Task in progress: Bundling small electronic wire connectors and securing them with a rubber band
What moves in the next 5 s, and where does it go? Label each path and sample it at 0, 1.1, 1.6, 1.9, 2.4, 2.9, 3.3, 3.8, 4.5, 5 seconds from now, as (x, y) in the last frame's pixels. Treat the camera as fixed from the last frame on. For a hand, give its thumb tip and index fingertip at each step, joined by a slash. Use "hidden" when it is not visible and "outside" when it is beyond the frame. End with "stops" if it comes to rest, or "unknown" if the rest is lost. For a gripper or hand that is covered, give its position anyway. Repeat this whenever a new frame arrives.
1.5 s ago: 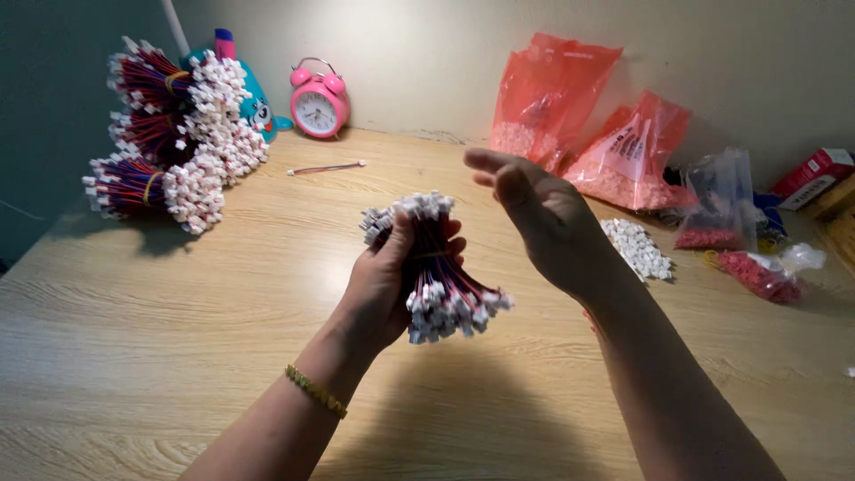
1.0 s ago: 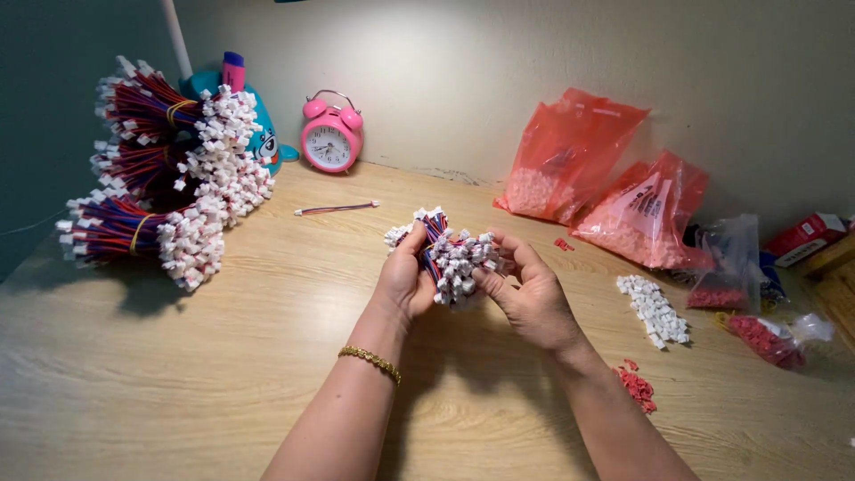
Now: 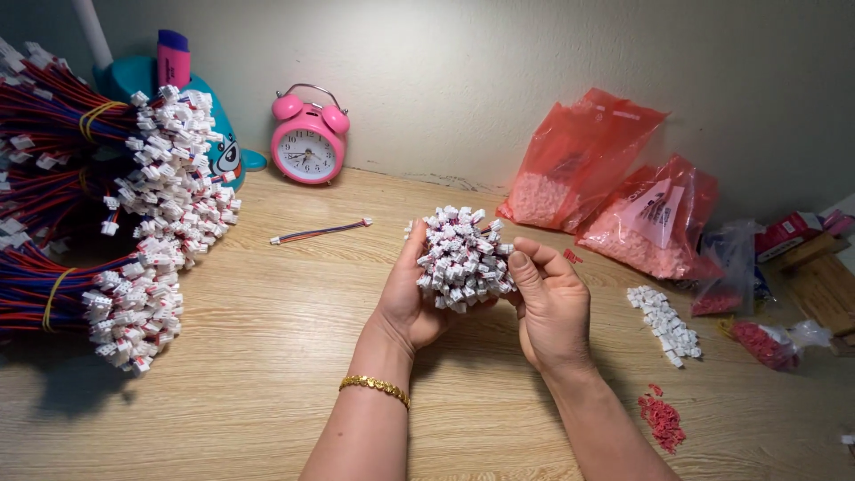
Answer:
rubber-banded bundle of red and blue wires with white connectors: (461, 257) (461, 253) (461, 253) (460, 248) (468, 247) (464, 241) (467, 240) (504, 255) (494, 261) (498, 263)
left hand: (426, 213)/(480, 223) (453, 246)/(482, 237) (446, 231)/(478, 226) (439, 222)/(474, 223) (457, 229)/(482, 229) (457, 236)/(467, 221) (476, 242)/(469, 216) (510, 287)/(509, 257) (501, 298)/(476, 226) (505, 298)/(487, 230)
right hand: (512, 251)/(516, 241) (480, 289)/(513, 231) (481, 285)/(511, 231) (481, 285)/(509, 229) (505, 269)/(520, 229) (489, 276)/(498, 244) (507, 277)/(515, 233) (483, 305)/(510, 231) (485, 317)/(504, 230) (485, 331)/(540, 209)

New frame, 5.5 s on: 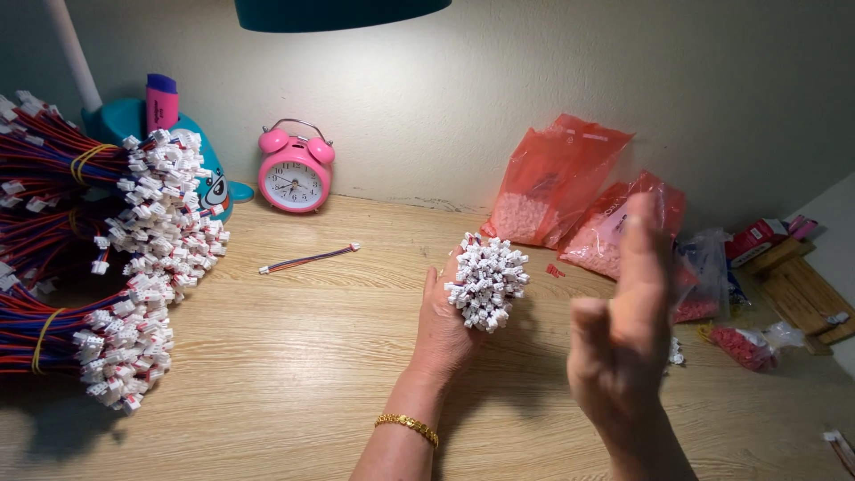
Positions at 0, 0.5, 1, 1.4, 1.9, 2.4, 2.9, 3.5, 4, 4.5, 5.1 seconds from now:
rubber-banded bundle of red and blue wires with white connectors: (485, 282) (495, 278) (467, 259) (499, 276) (453, 260) (437, 259) (453, 274) (449, 277) (444, 272) (442, 271) outside
left hand: (500, 303)/(485, 249) (505, 309)/(506, 266) (501, 299)/(496, 256) (503, 297)/(497, 257) (421, 248)/(465, 235) (393, 247)/(435, 227) (425, 255)/(463, 247) (440, 266)/(457, 251) (432, 260)/(451, 240) (426, 261)/(424, 248) outside
right hand: (585, 318)/(636, 221) (520, 319)/(512, 237) (490, 307)/(479, 246) (761, 319)/(704, 223) (566, 297)/(605, 213) (569, 323)/(610, 224) (522, 302)/(523, 240) (511, 302)/(503, 255) (516, 308)/(513, 252) (495, 362)/(549, 219) outside

